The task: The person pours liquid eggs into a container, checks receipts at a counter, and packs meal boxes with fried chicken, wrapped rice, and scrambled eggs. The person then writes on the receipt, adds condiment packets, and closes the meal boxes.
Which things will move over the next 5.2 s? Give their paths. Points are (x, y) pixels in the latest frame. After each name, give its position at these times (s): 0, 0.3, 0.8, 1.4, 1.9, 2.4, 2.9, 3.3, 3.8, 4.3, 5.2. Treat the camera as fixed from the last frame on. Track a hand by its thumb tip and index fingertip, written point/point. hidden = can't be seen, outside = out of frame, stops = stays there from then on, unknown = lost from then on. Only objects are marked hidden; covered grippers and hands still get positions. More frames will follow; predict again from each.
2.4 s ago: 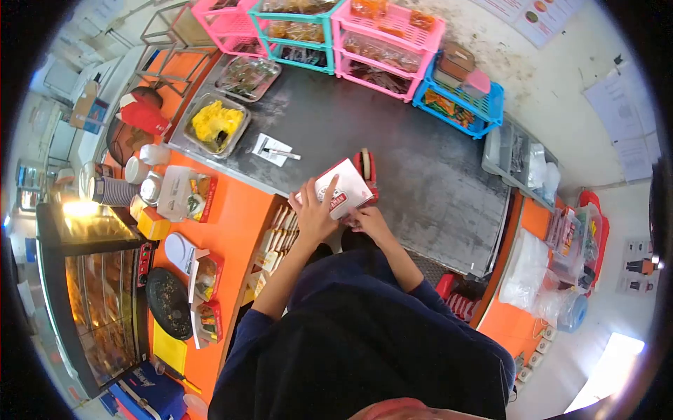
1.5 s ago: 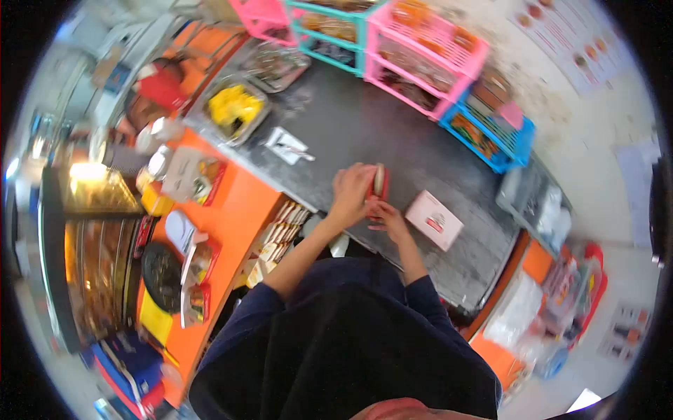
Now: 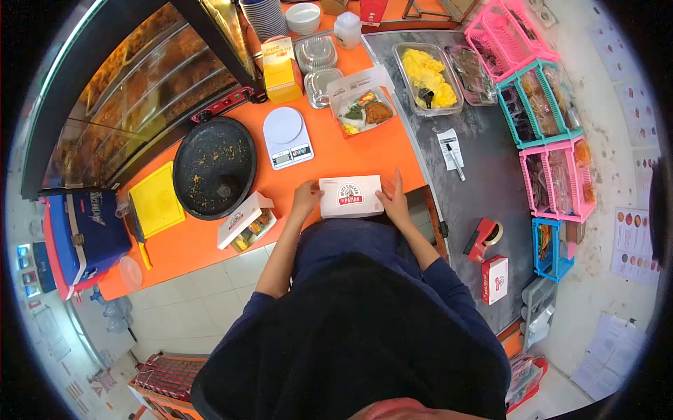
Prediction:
white and red meal box: (350, 196) (351, 194) (356, 184) (361, 184) (510, 259) (507, 280) stops
white and red meal box: (362, 105) (362, 105) (362, 105) (362, 105) (362, 105) (362, 105) (362, 105) (360, 105) (363, 149) stops
left hand: (325, 190)/(319, 183) (339, 218)/(347, 181) (368, 201)/(356, 166) (370, 205)/(369, 168) (511, 262)/(532, 247) (429, 181)/(428, 170) (340, 141)/(339, 142) (343, 132)/(343, 129) (336, 127)/(332, 112) (332, 151)/(337, 142) (356, 175)/(371, 143)
right hand: (374, 191)/(395, 167) (368, 217)/(354, 178) (375, 196)/(370, 197) (373, 200)/(374, 202) (510, 267)/(505, 258) (495, 260)/(489, 263) (468, 262)/(464, 260) (452, 246)/(443, 247) (421, 128)/(413, 131) (385, 149)/(401, 139) (374, 159)/(378, 135)

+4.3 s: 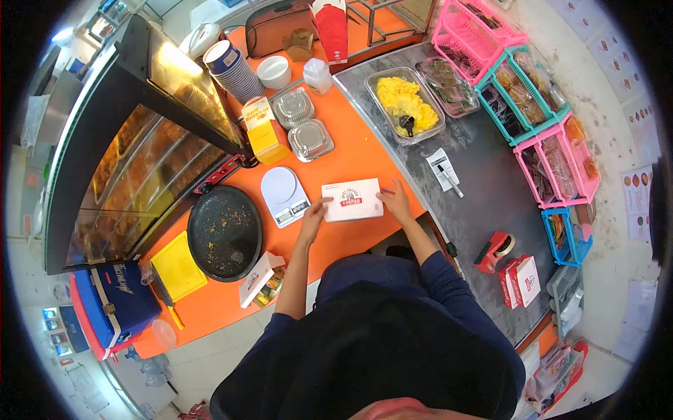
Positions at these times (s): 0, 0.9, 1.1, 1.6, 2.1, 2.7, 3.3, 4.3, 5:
white and red meal box: (351, 199) (350, 199) (356, 195) (356, 195) (396, 208) (536, 279) (532, 283) stops
white and red meal box: (263, 281) (263, 281) (263, 281) (263, 281) (263, 281) (263, 281) (263, 281) (284, 272) (308, 265)
left hand: (326, 204)/(329, 194) (353, 221)/(360, 189) (364, 214)/(362, 185) (360, 209)/(362, 184) (387, 225)/(396, 195) (513, 250)/(516, 252) (382, 262)/(377, 263) (258, 273)/(265, 270) (306, 284)/(310, 254)
right hand: (375, 190)/(390, 175) (366, 203)/(364, 180) (375, 206)/(370, 214) (365, 208)/(368, 216) (402, 212)/(400, 209) (541, 288)/(532, 284) (498, 267)/(493, 263) (296, 244)/(303, 234) (328, 278)/(325, 250)

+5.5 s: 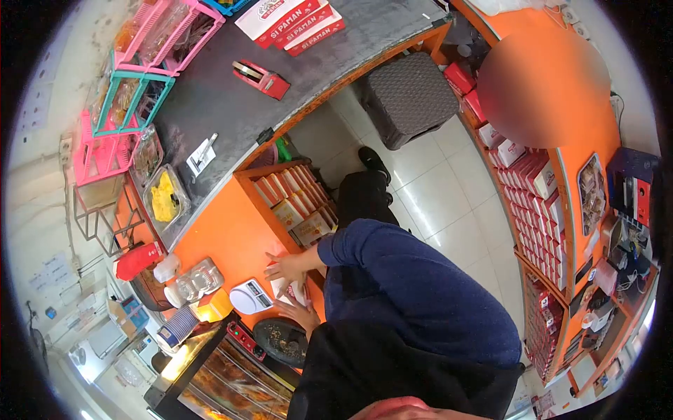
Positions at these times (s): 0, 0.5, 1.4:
white and red meal box: (289, 291) (288, 284) (380, 265)
left hand: (310, 293)/(282, 291) (309, 284)/(280, 286) (408, 261)/(371, 273)
right hand: (305, 288)/(278, 296) (301, 288)/(268, 268) (558, 99)/(564, 94)

